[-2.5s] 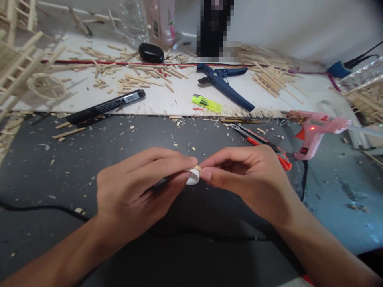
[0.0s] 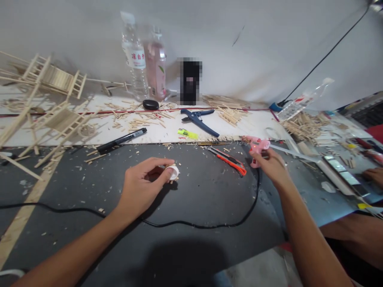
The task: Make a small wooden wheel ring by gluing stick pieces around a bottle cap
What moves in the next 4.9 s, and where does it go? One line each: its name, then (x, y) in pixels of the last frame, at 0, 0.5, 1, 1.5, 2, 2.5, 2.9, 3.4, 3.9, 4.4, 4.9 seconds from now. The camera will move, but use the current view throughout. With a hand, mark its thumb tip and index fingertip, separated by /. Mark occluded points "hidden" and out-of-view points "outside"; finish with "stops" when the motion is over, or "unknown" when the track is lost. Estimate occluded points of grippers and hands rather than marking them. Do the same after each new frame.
white bottle cap with wooden ring: (174, 172) (173, 173) (171, 172) (171, 173) (173, 174) (173, 173) (173, 174) (171, 170) (159, 160) (160, 161) (160, 163)
pink hot glue gun: (259, 147) (267, 145) (277, 149) (212, 170) (215, 174) (217, 178) (213, 175) (235, 158) (250, 147) stops
left hand: (174, 168)/(173, 164) (174, 168)/(173, 165) (173, 167)/(171, 163) (172, 169)/(171, 164) (174, 170)/(175, 166) (176, 171)/(175, 167) (175, 170)/(175, 168) (173, 168)/(170, 163) (162, 156)/(158, 154) (164, 161)/(160, 158) (161, 161)/(159, 158)
right hand: (251, 152)/(257, 158) (253, 150)/(258, 149) (263, 146)/(263, 151) (201, 182)/(209, 190) unknown

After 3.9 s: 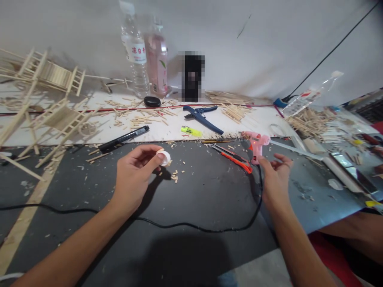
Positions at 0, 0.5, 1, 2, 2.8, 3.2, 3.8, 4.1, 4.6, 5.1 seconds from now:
white bottle cap with wooden ring: (164, 158) (164, 159) (164, 161) (166, 164) (174, 172) (175, 173) (178, 176) stops
left hand: (166, 154)/(162, 151) (169, 159)/(164, 155) (165, 159)/(163, 156) (166, 164)/(165, 159) (172, 172)/(176, 167) (173, 172)/(176, 168) (178, 173)/(181, 170) stops
right hand: (258, 156)/(264, 150) (182, 177)/(177, 180) (184, 174)/(178, 174) (183, 175)/(181, 179) (184, 170)/(187, 165) (186, 164)/(188, 165) (183, 169)/(185, 171) (182, 169)/(184, 171) (183, 170)/(184, 172) (185, 171)/(185, 169)

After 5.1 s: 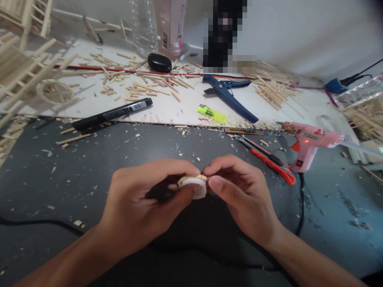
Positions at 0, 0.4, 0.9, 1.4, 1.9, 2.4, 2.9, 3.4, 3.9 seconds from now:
white bottle cap with wooden ring: (193, 187) (193, 187) (193, 187) (194, 188) (193, 184) (190, 178) (192, 178) (190, 177) (187, 170)
left hand: (194, 184)/(199, 180) (195, 182)/(199, 180) (194, 181)/(199, 180) (196, 181)/(200, 184) (196, 177)/(199, 176) (190, 175)/(196, 151) (192, 173)/(193, 166) (192, 171)/(190, 162) (194, 166)/(187, 157)
right hand: (206, 180)/(207, 176) (202, 182)/(205, 180) (201, 181)/(204, 185) (203, 184)/(205, 187) (209, 178)/(207, 177) (193, 197)/(196, 182) (195, 192)/(197, 189) (199, 197)/(199, 164) (306, 157)/(312, 159)

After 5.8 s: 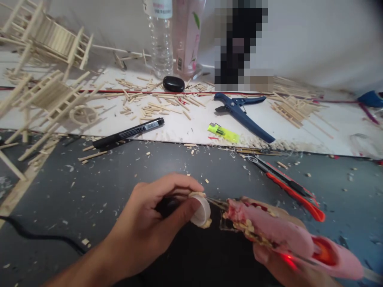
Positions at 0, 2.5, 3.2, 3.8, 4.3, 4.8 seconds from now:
white bottle cap with wooden ring: (199, 209) (194, 203) (160, 167) (152, 162) (153, 164) (184, 196)
left hand: (199, 198)/(204, 192) (199, 199)/(195, 191) (167, 165)/(162, 159) (161, 161)/(157, 158) (161, 162)/(158, 158) (191, 190)/(183, 184)

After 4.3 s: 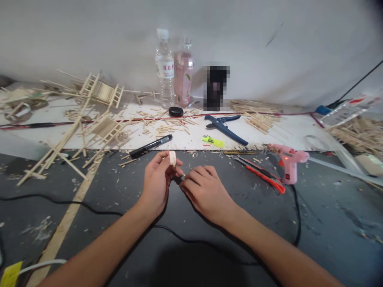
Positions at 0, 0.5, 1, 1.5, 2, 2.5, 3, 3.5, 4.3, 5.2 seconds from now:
white bottle cap with wooden ring: (172, 159) (192, 175) (198, 182) (199, 182) (199, 183) (201, 184) (198, 180) (202, 178) (218, 196) (217, 196)
wooden stick cart model with wheels: (107, 130) (107, 130) (107, 130) (107, 130) (107, 130) (107, 130) (107, 130) (107, 130) (100, 130) (130, 97)
small wooden stick piece: hidden (210, 171) (211, 174) (206, 177) (205, 177) (205, 178) (203, 177) hidden hidden hidden
left hand: (178, 157)/(174, 157) (195, 171)/(190, 169) (198, 179)/(198, 176) (197, 178)/(203, 175) (198, 179)/(203, 176) (197, 181)/(204, 176) (196, 177)/(200, 174) (197, 177)/(197, 163) (117, 131)/(113, 123) (101, 73)/(152, 102)
right hand: (183, 186)/(182, 189) (210, 170)/(208, 173) (209, 175)/(210, 175) (202, 186)/(207, 178) (202, 186)/(207, 179) (201, 185)/(206, 179) (201, 188)/(205, 176) (202, 181)/(202, 181) (222, 194)/(222, 199) (221, 195)/(221, 199)

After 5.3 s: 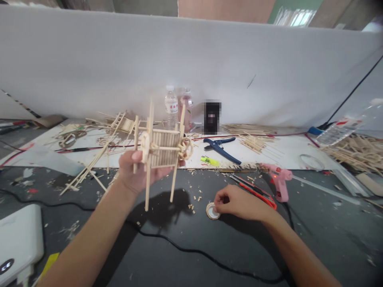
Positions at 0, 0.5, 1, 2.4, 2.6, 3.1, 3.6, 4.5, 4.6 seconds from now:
wooden stick cart model with wheels: (164, 148) (181, 162) (183, 165) (182, 170) (182, 170) (168, 157) (139, 147) (156, 167) (156, 167)
left hand: (148, 144)/(178, 146) (159, 167)/(198, 156) (161, 172)/(198, 152) (157, 180)/(196, 158) (156, 178)/(196, 158) (141, 165)/(180, 144) (118, 149)/(152, 136) (145, 168)/(167, 159) (145, 169)/(167, 160)

